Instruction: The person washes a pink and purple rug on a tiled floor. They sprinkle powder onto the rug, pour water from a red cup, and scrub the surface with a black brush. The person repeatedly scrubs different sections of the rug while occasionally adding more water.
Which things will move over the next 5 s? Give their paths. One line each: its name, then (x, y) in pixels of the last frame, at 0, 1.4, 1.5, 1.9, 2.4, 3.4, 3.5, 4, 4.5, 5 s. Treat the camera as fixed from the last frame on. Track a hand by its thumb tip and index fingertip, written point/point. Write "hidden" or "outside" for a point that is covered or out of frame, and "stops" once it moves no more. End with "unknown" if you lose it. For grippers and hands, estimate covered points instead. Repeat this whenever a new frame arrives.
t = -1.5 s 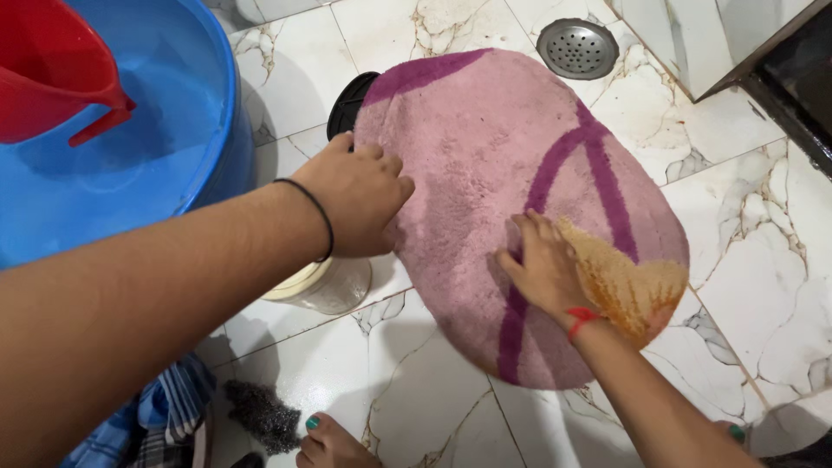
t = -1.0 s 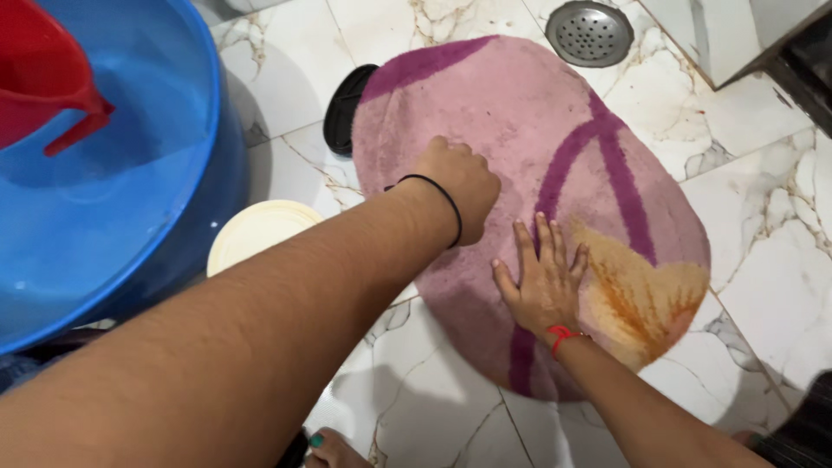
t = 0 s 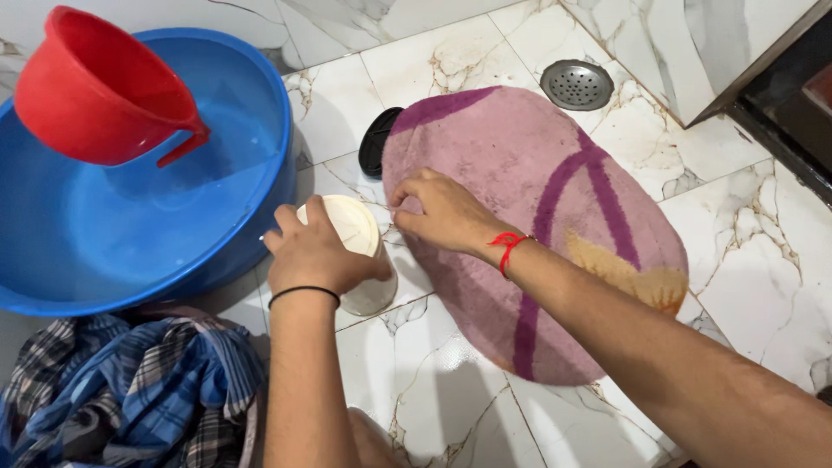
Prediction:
cream round jar lid: (341, 229) (335, 212) (320, 203) (313, 178) (307, 179) (311, 174) (324, 190) (350, 229) (334, 245) (334, 245)
left hand: (391, 272)/(314, 200) (386, 230)/(287, 223) (371, 219)/(274, 209) (360, 177)/(254, 177) (350, 172)/(249, 184) (358, 175)/(252, 174) (373, 196)/(263, 172) (413, 231)/(311, 179) (391, 178)/(332, 150) (238, 72)/(226, 58)
right hand: (400, 220)/(399, 206) (387, 220)/(380, 207) (381, 221)/(374, 203) (310, 264)/(295, 242) (311, 257)/(308, 237) (420, 170)/(421, 167) (457, 154)/(456, 151) (546, 99)/(542, 105) (589, 50)/(558, 37) (480, 240)/(499, 204)

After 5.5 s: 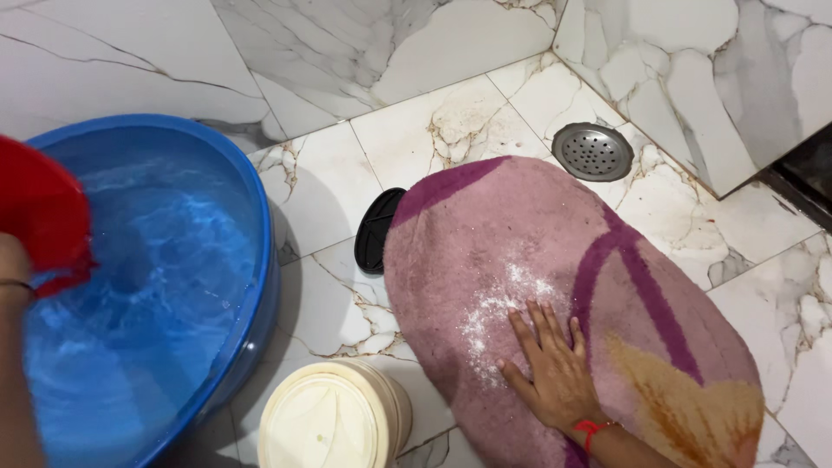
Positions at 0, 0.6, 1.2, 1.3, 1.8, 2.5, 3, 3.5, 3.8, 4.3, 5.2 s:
red plastic mug: (36, 214) (107, 212) (499, 300) (503, 311) (469, 310) (374, 338) (381, 315) (379, 317) (430, 305) (477, 342) outside
left hand: (72, 235)/outside (16, 208)/(17, 175) (434, 230)/(439, 204) (437, 244)/(439, 220) (423, 334)/(398, 298) (361, 380)/(315, 344) (362, 359)/(330, 329) (348, 355)/(314, 323) (388, 336)/(365, 290) (426, 330)/(417, 285) outside/(458, 455)
right hand: (501, 361)/(514, 308) (506, 379)/(517, 323) (545, 300)/(533, 298) (544, 315)/(529, 310) (554, 306)/(588, 265) (471, 322)/(472, 287) (513, 268)/(532, 232) (582, 346)/(571, 295) (503, 357)/(502, 322) (487, 381)/(474, 346) (545, 283)/(567, 240)

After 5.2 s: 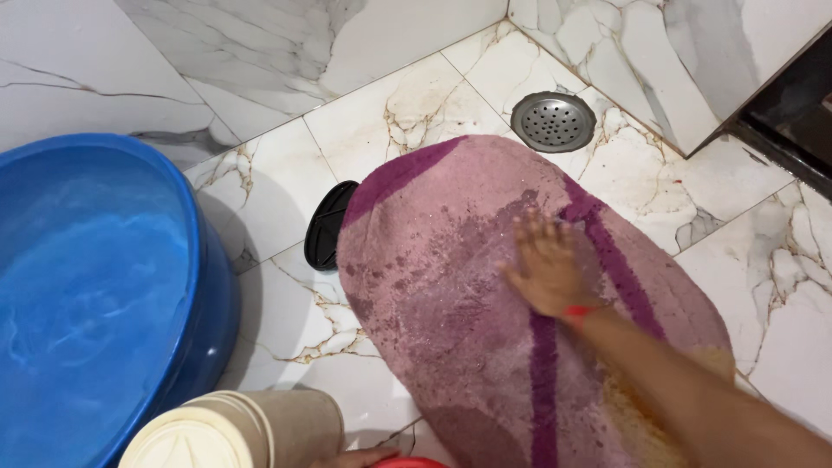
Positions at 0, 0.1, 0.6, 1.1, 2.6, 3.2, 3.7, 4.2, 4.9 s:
red plastic mug: (410, 463) hidden hidden hidden hidden hidden hidden outside outside
black oval scrub brush: (328, 225) (328, 225) (338, 199) (308, 157) (295, 128) (292, 130) (291, 145) (372, 186) (444, 274)
left hand: outside/(409, 439) (403, 466)/(407, 422) (332, 216)/(307, 237) (299, 169)/(280, 180) (265, 141)/(266, 162) (264, 143)/(265, 164) (262, 156)/(277, 172) (345, 184)/(354, 189) (422, 291)/(402, 279)
right hand: (498, 258)/(521, 212) (448, 288)/(456, 238) (475, 244)/(488, 202) (480, 236)/(475, 193) (473, 207)/(473, 171) (430, 194)/(425, 168) (397, 309)/(400, 262) (551, 245)/(580, 208) (591, 334)/(635, 297)

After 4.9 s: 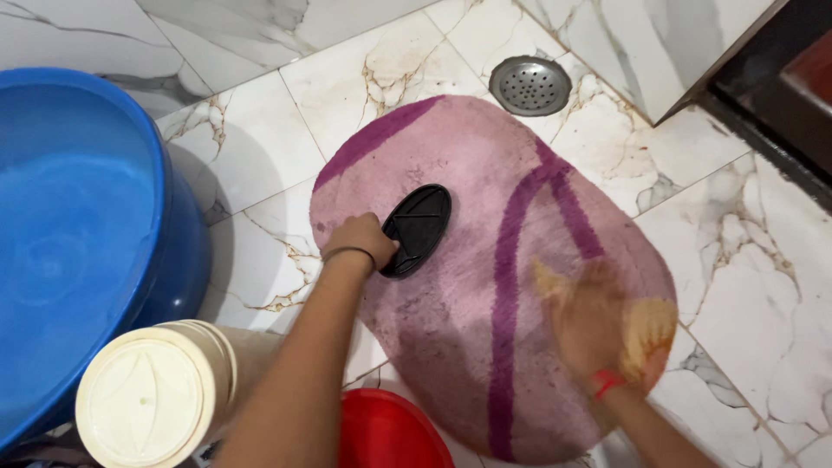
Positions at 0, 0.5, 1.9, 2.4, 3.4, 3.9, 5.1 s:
pink and purple rug: (494, 276) (494, 276) (494, 276) (494, 276) (474, 276) (470, 300) (493, 306)
red plastic mug: (387, 436) (387, 436) (365, 467) (250, 454) outside stops
cream round jar lid: (146, 398) (146, 398) (146, 398) (146, 398) (146, 398) (146, 398) (307, 295)
left hand: (395, 246)/(376, 235) (315, 309)/(276, 301) (360, 450)/(388, 454) (363, 451)/(377, 445) (475, 331)/(462, 287) (400, 329)/(362, 296) (418, 334)/(377, 312)
right hand: (552, 291)/(595, 257) (557, 306)/(572, 259) (446, 401)/(449, 348) (520, 252)/(564, 215) (594, 256)/(618, 231) (453, 367)/(468, 319) (323, 251)/(305, 266)

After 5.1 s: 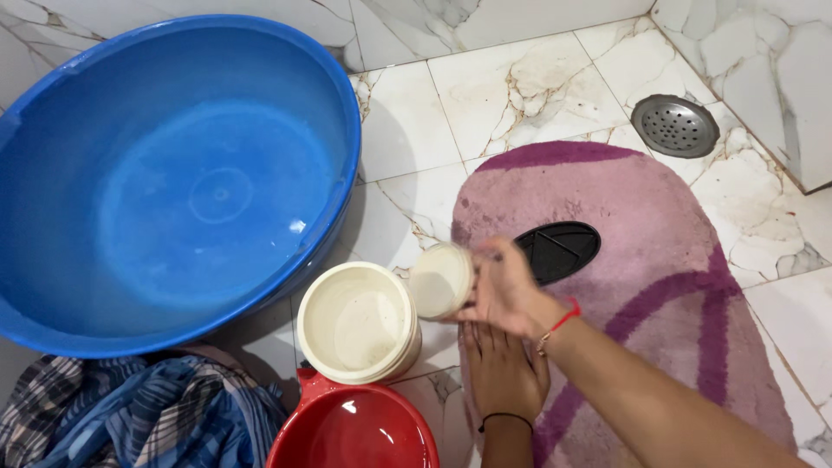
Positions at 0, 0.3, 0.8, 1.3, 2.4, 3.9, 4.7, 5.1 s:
red plastic mug: (354, 429) (354, 429) (354, 429) (354, 429) (354, 429) (354, 429) outside outside
cream round jar lid: (439, 281) (399, 255) (399, 255) (399, 255) (391, 269) (350, 321) (312, 319) (312, 319)
left hand: (539, 342)/(497, 312) (534, 349)/(503, 310) (531, 342)/(499, 302) (529, 342)/(497, 301) (422, 284)/(413, 280) (383, 285)/(355, 261) outside outside
right hand: (477, 244)/(444, 253) (440, 246)/(439, 224) (475, 359)/(469, 315) (465, 357)/(465, 317) (631, 417)/(629, 357) (576, 384)/(593, 338) (578, 397)/(592, 348) (575, 403)/(575, 349)

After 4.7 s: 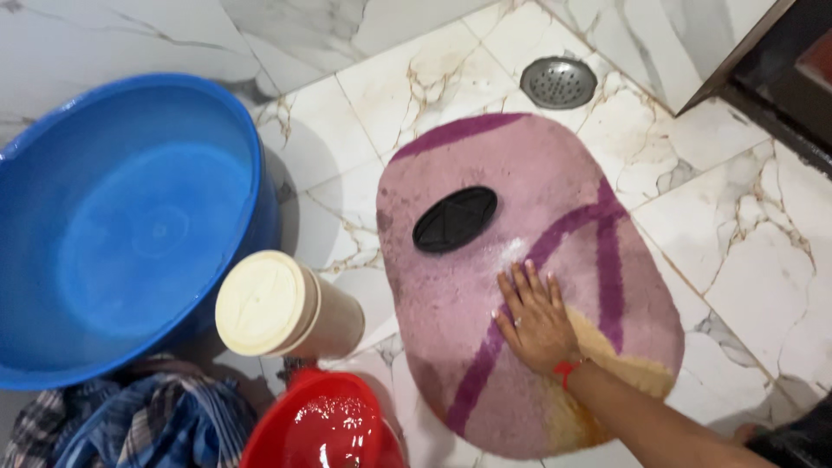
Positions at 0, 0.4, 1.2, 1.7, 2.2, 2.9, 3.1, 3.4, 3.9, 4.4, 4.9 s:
red plastic mug: (325, 426) (455, 388) (520, 311) (622, 169) (669, 140) (715, 134) stops
black oval scrub brush: (455, 220) (455, 220) (455, 220) (455, 220) (455, 220) (455, 220) (453, 211) (490, 279) (509, 253) (497, 184) (561, 151)
left hand: outside/(354, 438) (449, 426)/(445, 421) (494, 361)/(485, 361) (532, 261)/(504, 222) (576, 234)/(547, 200) (493, 284)/(488, 250) (455, 270)/(431, 240) (428, 243)/(398, 221) (429, 239)/(403, 219) (432, 242)/(405, 221) (443, 244)/(413, 221)
right hand: (498, 314)/(504, 272) (497, 320)/(490, 275) (562, 221)/(539, 253) (680, 133)/(656, 105) (733, 124)/(723, 101) (530, 177)/(513, 139) (470, 229)/(423, 179) (492, 293)/(473, 223) (498, 264)/(474, 210) (482, 204)/(485, 158) (537, 166)/(548, 122)

